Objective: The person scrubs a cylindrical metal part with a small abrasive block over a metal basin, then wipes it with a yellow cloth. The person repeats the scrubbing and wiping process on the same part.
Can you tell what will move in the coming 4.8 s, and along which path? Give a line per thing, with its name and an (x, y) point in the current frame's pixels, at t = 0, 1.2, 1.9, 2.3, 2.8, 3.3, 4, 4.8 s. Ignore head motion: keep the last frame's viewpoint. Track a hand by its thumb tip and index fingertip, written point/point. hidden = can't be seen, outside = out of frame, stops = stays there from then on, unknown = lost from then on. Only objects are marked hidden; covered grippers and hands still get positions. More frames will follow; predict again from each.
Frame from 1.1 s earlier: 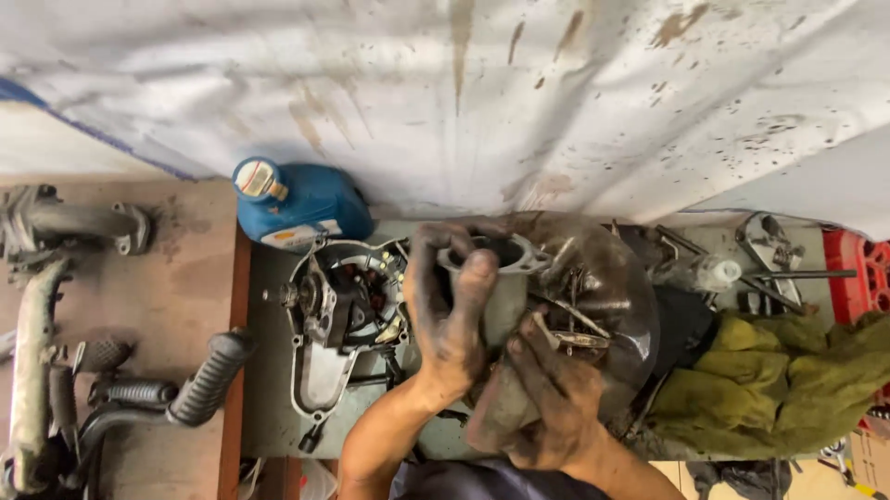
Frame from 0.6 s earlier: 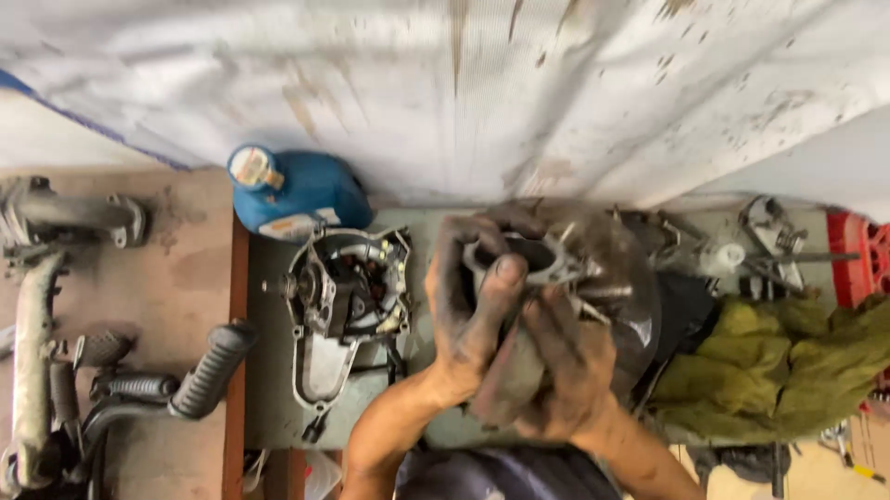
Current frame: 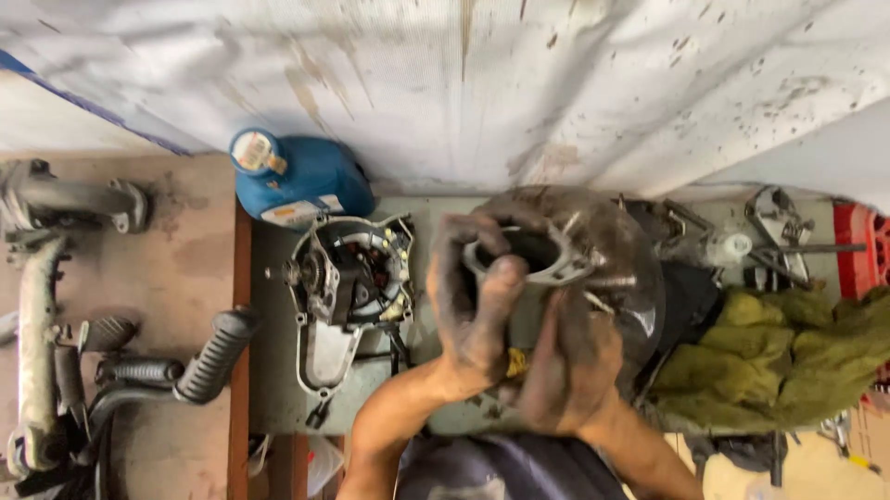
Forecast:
small abrasive block: (545, 364) (517, 392) (544, 376) (546, 361) (559, 338) (539, 364) (526, 380) (516, 395)
left hand: (513, 271)/(496, 254) (508, 260)/(500, 269) (487, 268)/(493, 240) (509, 256)/(520, 218) (483, 328)/(554, 238) (504, 278)/(511, 245) (510, 252)/(516, 241) (529, 262)/(523, 251)
right hand: (507, 377)/(554, 309) (511, 401)/(534, 335) (519, 372)/(548, 307) (514, 361)/(568, 296) (567, 333)/(581, 267) (521, 391)/(553, 299) (503, 410)/(532, 321) (496, 410)/(529, 334)

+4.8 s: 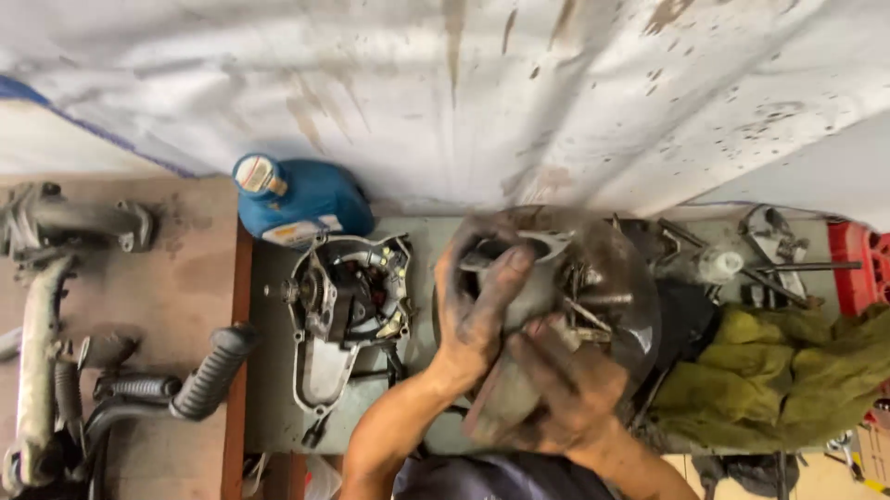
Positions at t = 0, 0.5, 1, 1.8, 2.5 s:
gray cylindrical metal housing: (524, 285) (528, 280) (530, 280) (529, 273) (507, 278)
small abrasive block: (510, 387) (514, 384) (532, 374) (503, 385) (501, 366)
left hand: (520, 253)/(514, 243) (534, 244)/(522, 236) (554, 257)/(539, 251) (520, 253)/(513, 241) (488, 266)/(493, 241)
right hand: (492, 404)/(523, 326) (488, 400)/(521, 327) (527, 370)/(541, 316) (492, 399)/(524, 323) (482, 408)/(530, 334)

